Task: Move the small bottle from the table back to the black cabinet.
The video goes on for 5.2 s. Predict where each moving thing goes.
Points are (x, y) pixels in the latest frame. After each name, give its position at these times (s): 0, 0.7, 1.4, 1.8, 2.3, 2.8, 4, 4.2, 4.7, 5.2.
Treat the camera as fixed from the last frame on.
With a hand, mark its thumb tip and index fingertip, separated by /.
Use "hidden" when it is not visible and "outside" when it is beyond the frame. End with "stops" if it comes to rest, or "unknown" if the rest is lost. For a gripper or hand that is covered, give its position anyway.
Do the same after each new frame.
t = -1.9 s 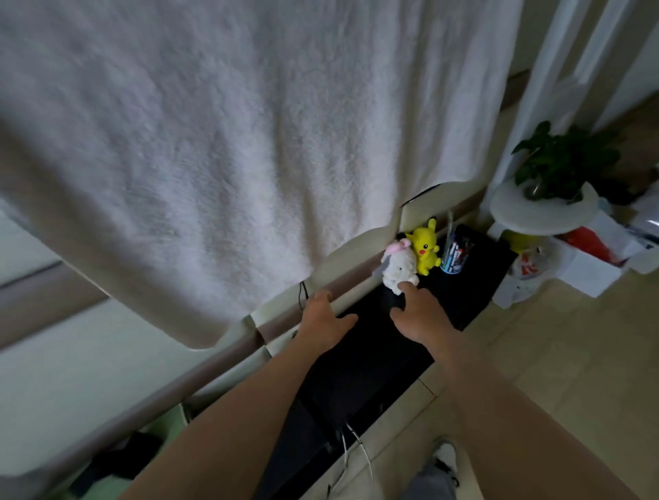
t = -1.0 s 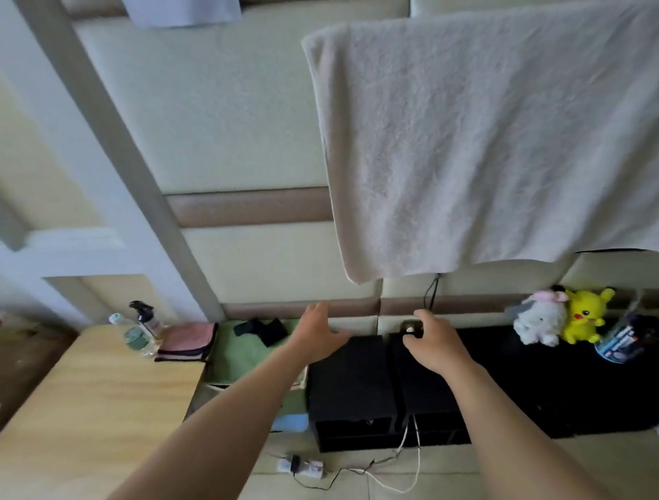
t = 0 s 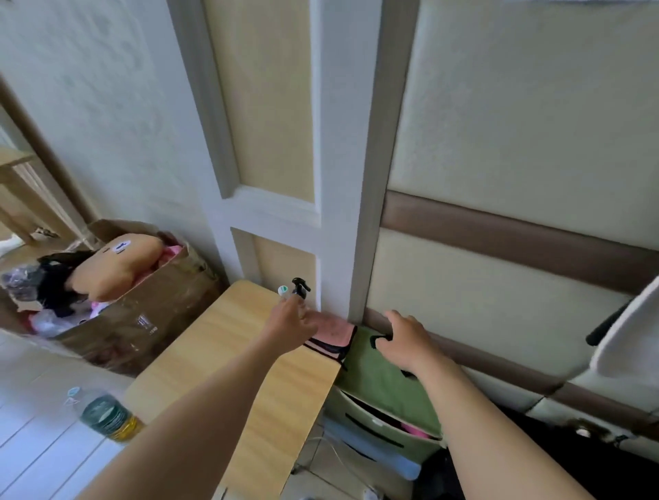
small clear water bottle with green label: (283, 294) (283, 294) (293, 307) (313, 308) (410, 355) outside outside outside outside outside
left hand: (314, 324)/(303, 306) (283, 291)/(276, 280) (288, 298)/(285, 295) (311, 299)/(309, 293) (424, 337)/(415, 324) outside outside outside outside outside
right hand: (381, 337)/(386, 312) (304, 311)/(312, 297) (327, 331)/(334, 318) (337, 323)/(345, 307) (434, 355)/(452, 329) outside outside outside outside outside

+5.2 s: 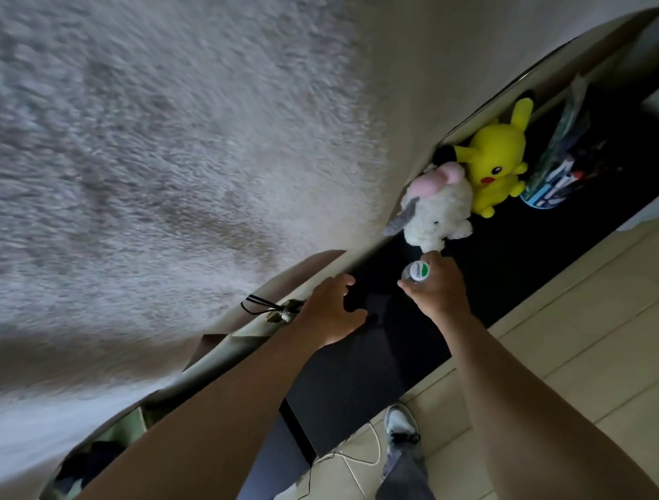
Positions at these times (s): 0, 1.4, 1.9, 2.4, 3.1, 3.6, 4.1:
small clear water bottle with green label: (415, 274) (408, 307) stops
left hand: (364, 310)/(352, 280) outside outside outside outside outside outside
right hand: (398, 284)/(420, 269) outside outside outside outside outside outside

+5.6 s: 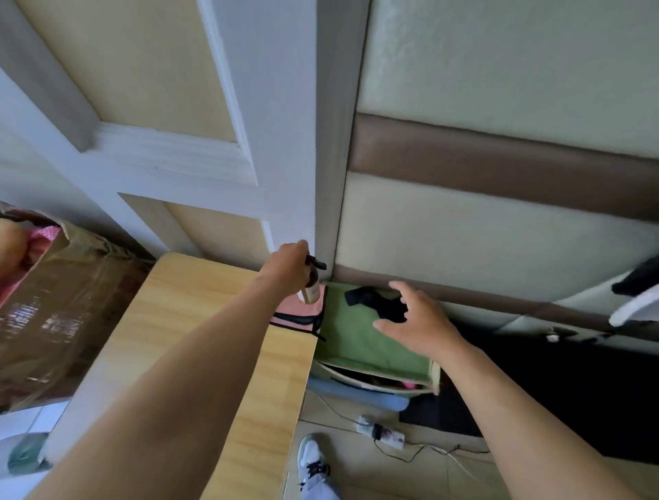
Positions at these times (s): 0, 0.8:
small spray bottle with black trigger: (311, 281) (488, 369)
left hand: (303, 263)/(302, 261) (524, 366)/(521, 363)
right hand: (375, 320)/(389, 281) (636, 447)/(651, 408)

